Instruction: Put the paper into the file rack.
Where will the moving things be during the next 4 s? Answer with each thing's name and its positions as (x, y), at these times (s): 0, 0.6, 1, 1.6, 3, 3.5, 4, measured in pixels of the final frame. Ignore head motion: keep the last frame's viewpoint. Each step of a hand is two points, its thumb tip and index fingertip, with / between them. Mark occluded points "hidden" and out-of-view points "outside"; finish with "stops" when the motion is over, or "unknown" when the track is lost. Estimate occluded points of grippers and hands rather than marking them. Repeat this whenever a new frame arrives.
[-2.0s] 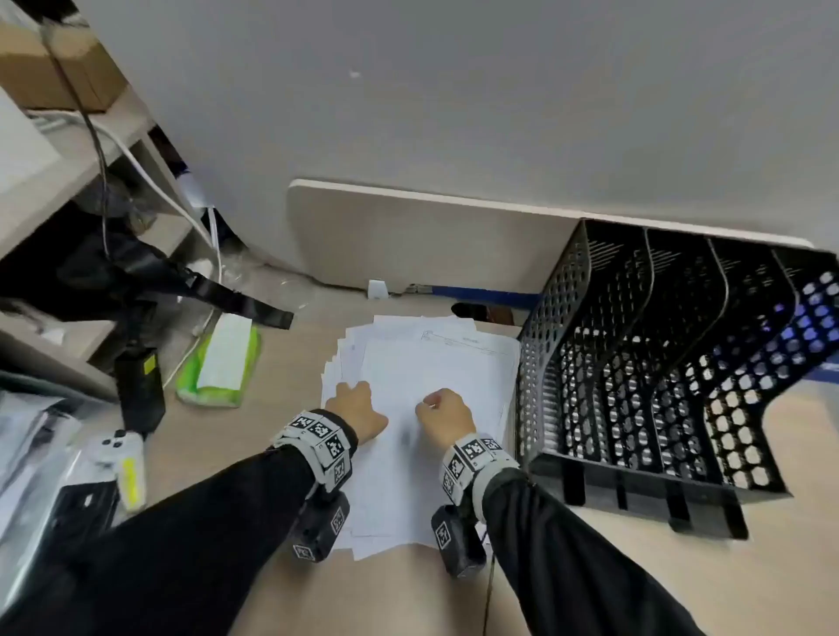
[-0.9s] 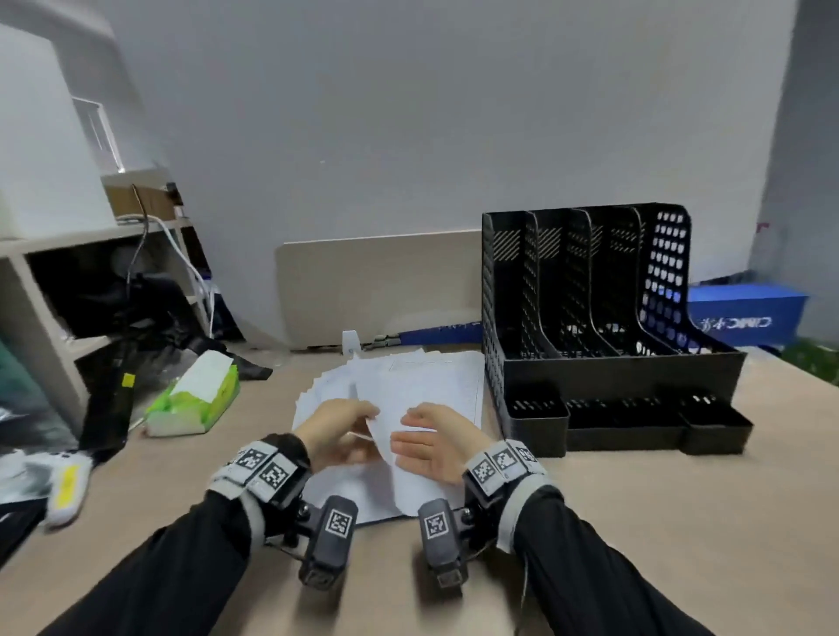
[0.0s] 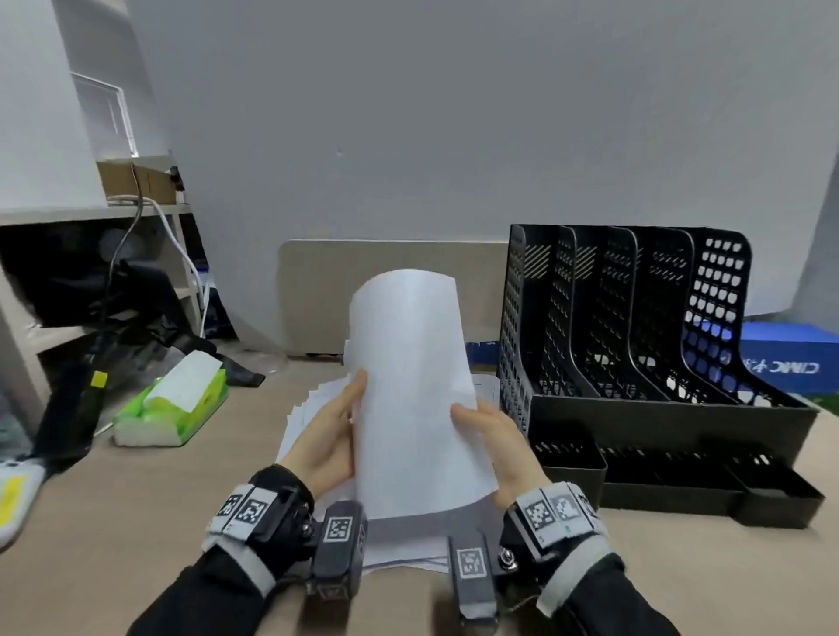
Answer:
blank white paper sheet: (410, 393) (367, 419) (373, 409) (429, 318) (562, 287) (551, 323) (513, 339)
left hand: (375, 379)/(398, 400) (324, 429)/(330, 421) (342, 410)/(352, 392) (370, 333)/(386, 331) (408, 403)/(416, 411) (403, 397)/(407, 404) (372, 416)/(377, 421)
right hand: (452, 415)/(436, 407) (475, 433)/(476, 428) (466, 424)/(465, 426) (476, 328)/(472, 323) (558, 331)/(551, 335) (571, 274)/(585, 267) (460, 349)/(452, 339)

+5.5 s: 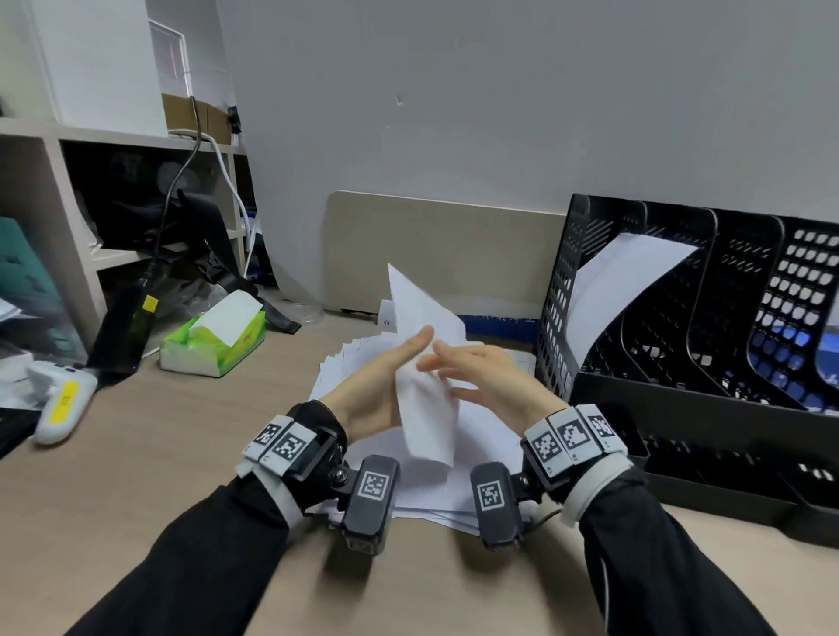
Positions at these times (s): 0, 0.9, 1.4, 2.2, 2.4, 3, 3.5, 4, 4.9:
blank white paper sheet: (610, 288) (610, 288) (610, 288) (627, 262) (611, 261) (593, 277) (596, 262) (587, 262) (593, 275)
blank white paper sheet: (425, 367) (555, 240) outside outside outside (723, 113) (664, 247) (634, 275) hidden
left hand: (437, 338)/(462, 366) (425, 322)/(447, 328) (618, 342)/(673, 308) (603, 355)/(584, 297) (604, 343)/(579, 287) (596, 341)/(573, 288) (597, 342)/(573, 287) (594, 339)/(574, 283) (428, 372)/(436, 382)
right hand: (434, 345)/(421, 367) (574, 265)/(566, 260) (822, 209)/(818, 192) (835, 206)/(838, 175) (746, 215)/(749, 191) (679, 220)/(660, 196) (640, 294)/(617, 283) (587, 298)/(585, 288) (490, 325)/(483, 329)

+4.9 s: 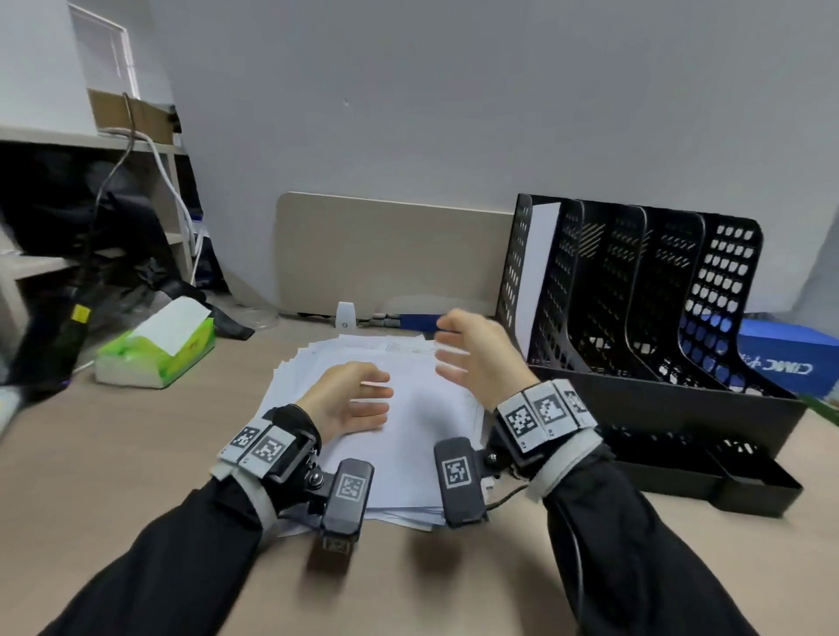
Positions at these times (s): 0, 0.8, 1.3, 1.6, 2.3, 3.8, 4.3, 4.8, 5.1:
paper sheet with short printed text: (406, 426) (402, 422) (395, 391) (383, 356) (372, 359) (380, 321) (499, 189) (801, 154) outside
left hand: (381, 372)/(390, 381) (385, 372)/(386, 389) (371, 389)/(384, 380) (349, 329)/(361, 323) (331, 334)/(349, 316) (298, 317)/(308, 313) (391, 292)/(402, 306) (578, 294)/(593, 287) (578, 312)/(577, 273)
right hand: (438, 323)/(433, 326) (431, 376)/(427, 376) (412, 379)/(411, 376) (433, 366)/(432, 362) (422, 353)/(428, 369) (437, 325)/(435, 329) (539, 221)/(534, 239) (768, 225)/(763, 238) outside/(822, 278)

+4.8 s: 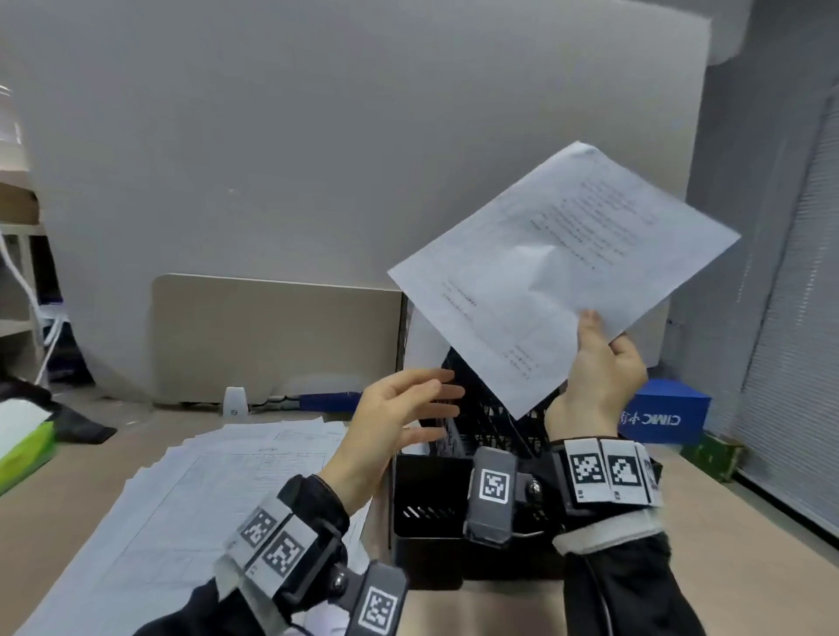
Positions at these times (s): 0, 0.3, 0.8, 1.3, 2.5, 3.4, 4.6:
paper sheet with short printed text: (557, 269) (632, 272) (457, 362) (411, 402) (411, 402) (411, 402) hidden
paper sheet with printed table: (210, 511) (210, 511) (210, 511) (210, 511) (217, 532) (223, 489) (492, 292)
left hand: (434, 381)/(451, 372) (438, 400)/(437, 358) (427, 400)/(425, 357) (398, 391)/(408, 365) (229, 484)/(249, 487) (233, 426)/(290, 446) (350, 352)/(361, 358)
right hand: (588, 311)/(583, 323) (656, 329)/(630, 359) (488, 392)/(477, 373) (450, 334)/(466, 330) (291, 517)/(292, 513) (257, 453)/(273, 452) (533, 302)/(527, 290)

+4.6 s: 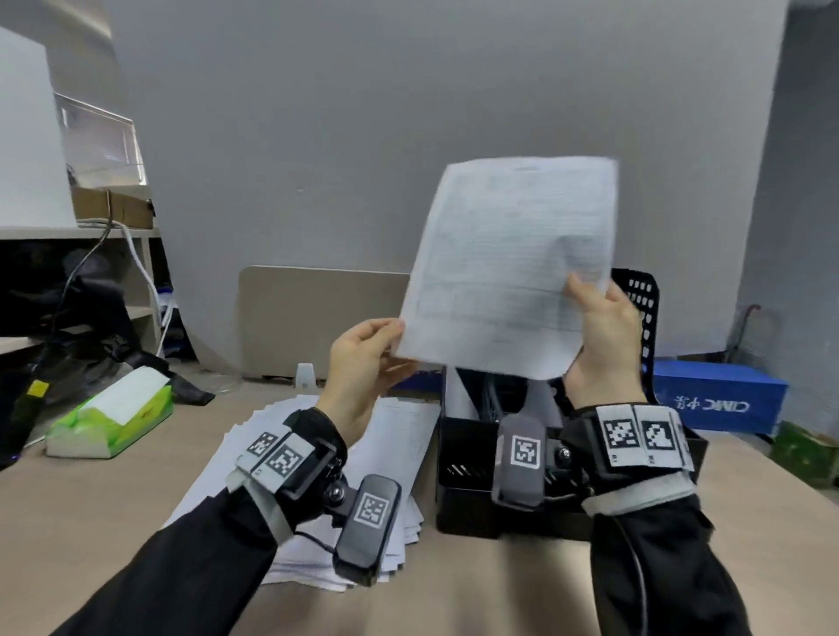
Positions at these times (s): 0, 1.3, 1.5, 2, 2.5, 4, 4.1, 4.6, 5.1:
paper sheet with short printed text: hidden (529, 352) (525, 352) (518, 375) stops
paper sheet with printed table: (514, 265) (573, 327) (574, 333) (555, 347) stops
paper sheet with dense printed text: (374, 452) (374, 452) (374, 452) (374, 452) (374, 452) (284, 475) (286, 482) (295, 481) (281, 445)
left hand: (399, 325)/(409, 330) (550, 382)/(522, 339) (548, 381)/(520, 339) (524, 388)/(513, 350) (413, 397)/(427, 386) (357, 470)/(364, 474) (346, 470)/(347, 471) (321, 477)/(325, 459) (298, 414)/(303, 394)
right hand: (563, 277)/(558, 266) (568, 364)/(549, 370) (549, 374)/(559, 354) (588, 289)/(591, 289) (485, 317)/(474, 339) (365, 479)/(349, 474) (373, 482)/(361, 472) (381, 490)/(390, 488) (380, 448)/(381, 451)

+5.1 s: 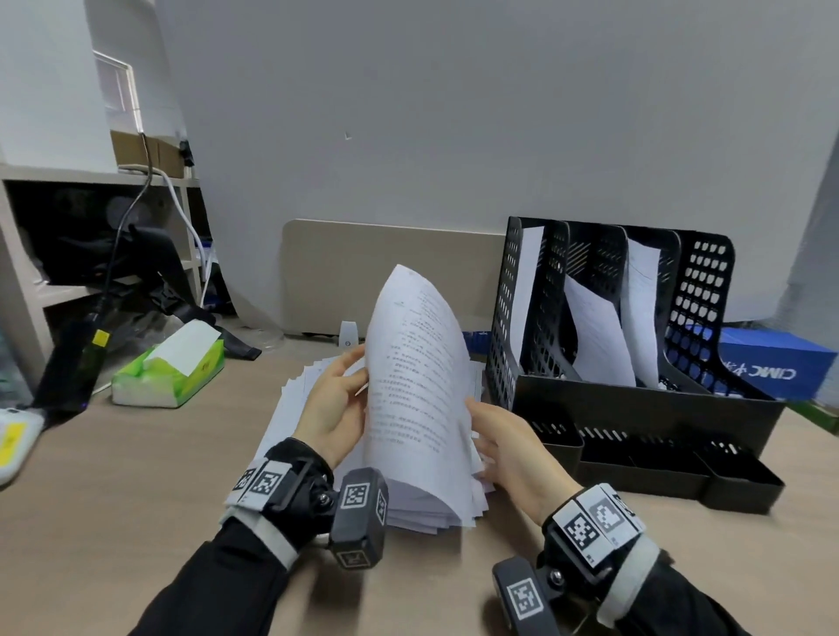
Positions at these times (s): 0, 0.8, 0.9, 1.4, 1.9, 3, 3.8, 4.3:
paper sheet with short printed text: (598, 337) (598, 337) (598, 337) (598, 337) (598, 337) (566, 288) (563, 280) (557, 281)
paper sheet with dense printed text: (417, 393) (454, 364) (469, 338) (575, 227) outside (595, 279) (594, 278) (575, 292)
left hand: (373, 368)/(375, 350) (369, 384)/(373, 357) (380, 377)/(380, 358) (472, 336)/(479, 330) (608, 323)/(629, 304) (583, 312)/(563, 269) (577, 314)/(557, 264) (575, 310)/(557, 264)
right hand: (462, 403)/(457, 406) (496, 355)/(484, 349) (510, 329)/(499, 325) (620, 241)/(616, 237) (835, 206)/(832, 201) (621, 264)/(622, 255) (599, 335)/(594, 350) (571, 324)/(570, 302)

